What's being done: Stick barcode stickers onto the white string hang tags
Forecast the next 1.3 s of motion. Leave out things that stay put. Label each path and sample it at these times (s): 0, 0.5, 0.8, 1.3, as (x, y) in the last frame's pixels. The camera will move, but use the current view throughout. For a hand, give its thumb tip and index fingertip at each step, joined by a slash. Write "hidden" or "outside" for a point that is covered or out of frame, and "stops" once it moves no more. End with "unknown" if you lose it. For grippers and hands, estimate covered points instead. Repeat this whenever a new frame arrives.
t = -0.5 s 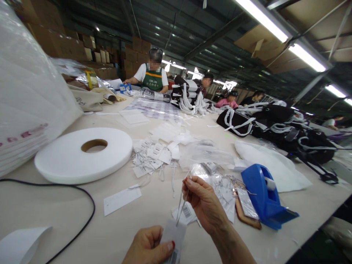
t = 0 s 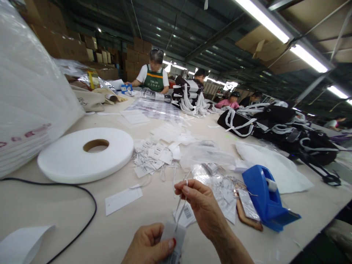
right hand: (182, 190)/(181, 187) (171, 221)/(174, 215) (174, 215)/(177, 210) (185, 186)/(186, 190)

